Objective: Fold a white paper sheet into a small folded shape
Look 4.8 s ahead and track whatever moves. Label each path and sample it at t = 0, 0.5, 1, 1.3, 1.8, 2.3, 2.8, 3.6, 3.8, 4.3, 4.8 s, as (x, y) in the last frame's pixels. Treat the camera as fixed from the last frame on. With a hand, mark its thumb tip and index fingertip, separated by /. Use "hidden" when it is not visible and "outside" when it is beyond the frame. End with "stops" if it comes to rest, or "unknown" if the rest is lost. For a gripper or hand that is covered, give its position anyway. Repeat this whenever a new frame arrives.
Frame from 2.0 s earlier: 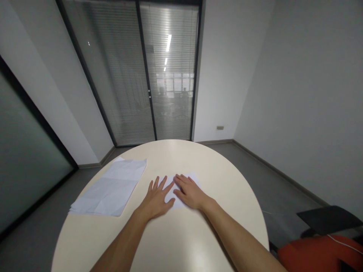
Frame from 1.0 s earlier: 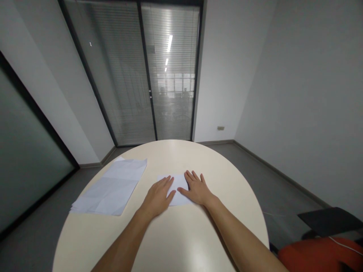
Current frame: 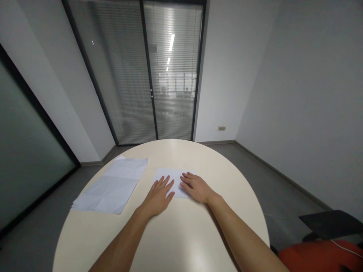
folded white paper sheet: (176, 183) (178, 189) (175, 185) (174, 184) (174, 184) (175, 185) (174, 185) (175, 185) (177, 188) (187, 209) (181, 195)
left hand: (173, 192)/(174, 181) (176, 196)/(177, 183) (171, 190)/(170, 179) (164, 185)/(162, 176) (165, 184)/(161, 176) (171, 189)/(169, 179) (172, 189)/(170, 178) (173, 191)/(172, 179) (174, 194)/(175, 181) (178, 208)/(184, 196) (176, 196)/(176, 184)
right hand: (181, 185)/(179, 179) (180, 187)/(178, 177) (179, 192)/(177, 178) (179, 192)/(178, 179) (179, 192)/(176, 181) (183, 186)/(178, 181) (179, 196)/(175, 183) (180, 199)/(177, 186) (180, 193)/(175, 185) (183, 185)/(177, 180) (183, 185)/(178, 180)

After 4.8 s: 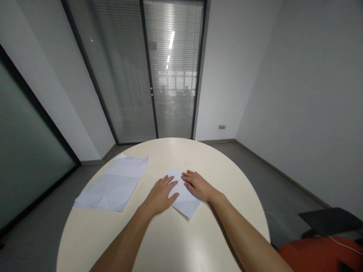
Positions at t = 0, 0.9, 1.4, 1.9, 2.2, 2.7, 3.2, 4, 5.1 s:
folded white paper sheet: (183, 193) (172, 184) (173, 179) (173, 177) (173, 176) (173, 176) (173, 177) (175, 178) (175, 181)
left hand: (177, 194)/(178, 182) (174, 188)/(170, 176) (172, 186)/(174, 178) (175, 191)/(175, 189) (175, 187)/(175, 188) (173, 185)/(176, 183) (171, 186)/(175, 180) (177, 188)/(180, 182) (177, 200)/(182, 186)
right hand: (185, 183)/(180, 178) (182, 200)/(179, 183) (184, 202)/(181, 181) (183, 198)/(182, 181) (184, 189)/(183, 183) (186, 183)/(184, 184) (189, 178)/(185, 174) (180, 187)/(177, 176) (182, 191)/(186, 173)

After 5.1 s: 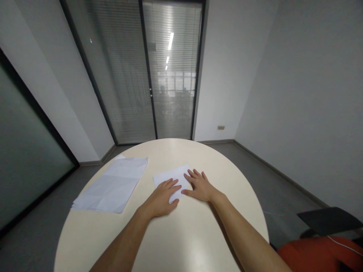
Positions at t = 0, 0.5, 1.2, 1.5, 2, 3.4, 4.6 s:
left hand: (177, 201)/(182, 187) (175, 202)/(180, 185) (172, 204)/(181, 186) (172, 204)/(181, 188) (172, 199)/(179, 192) (169, 186)/(171, 176) (174, 192)/(174, 183)
right hand: (182, 193)/(185, 174) (182, 189)/(185, 173) (184, 188)/(184, 175) (185, 184)/(181, 177) (187, 184)/(183, 182) (186, 187)/(182, 180) (181, 201)/(179, 181)

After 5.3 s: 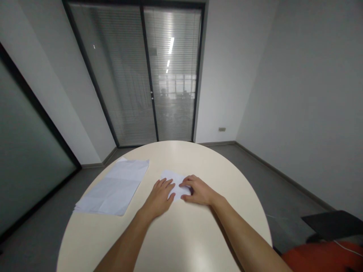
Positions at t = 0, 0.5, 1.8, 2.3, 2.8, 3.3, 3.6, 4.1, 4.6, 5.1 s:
left hand: (173, 193)/(176, 185) (168, 195)/(179, 187) (182, 199)/(180, 190) (182, 205)/(178, 187) (176, 200)/(180, 188) (174, 190)/(176, 190) (170, 188)/(173, 187) stops
right hand: (183, 198)/(179, 186) (183, 191)/(179, 187) (187, 187)/(180, 185) (185, 192)/(179, 184) (184, 197)/(180, 184) (186, 186)/(184, 181) (189, 183)/(184, 179) (192, 182)/(185, 178) (193, 182)/(184, 176) (180, 192)/(173, 188)

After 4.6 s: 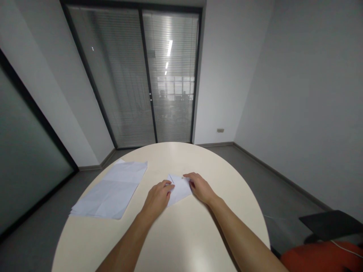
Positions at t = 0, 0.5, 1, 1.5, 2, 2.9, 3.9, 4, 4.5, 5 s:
folded white paper sheet: (179, 189) (176, 188) (177, 188) (176, 191) (175, 194) (173, 185) (178, 181) (179, 179) (177, 177) (178, 187)
left hand: (167, 193)/(175, 188) (169, 191)/(175, 191) (172, 193)/(175, 191) (174, 192)/(174, 190) (170, 196)/(174, 188) (176, 199)/(175, 192) (167, 189)/(171, 189) (168, 187)/(170, 188) (163, 180)/(163, 177) (164, 186)/(162, 180)
right hand: (192, 183)/(183, 177) (179, 194)/(172, 190) (184, 189)/(179, 184) (184, 191)/(185, 196) (188, 186)/(182, 180) (183, 186)/(185, 187) (190, 186)/(185, 182) (190, 184)/(186, 181) (191, 177)/(190, 177) (193, 177)/(193, 171)

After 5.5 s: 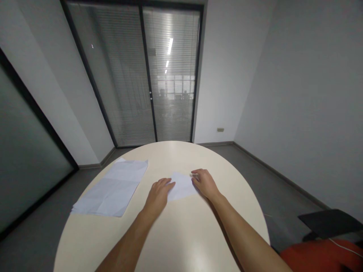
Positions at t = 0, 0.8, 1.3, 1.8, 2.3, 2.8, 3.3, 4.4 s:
left hand: (165, 190)/(174, 184) (176, 196)/(178, 190) (180, 200)/(178, 189) (174, 194)/(172, 186) stops
right hand: (193, 178)/(191, 173) (185, 185)/(182, 178) (183, 188)/(179, 185) (186, 184)/(183, 182) (191, 180)/(191, 179) (191, 181)/(190, 178) (191, 180)/(187, 179) (189, 183)/(188, 187)

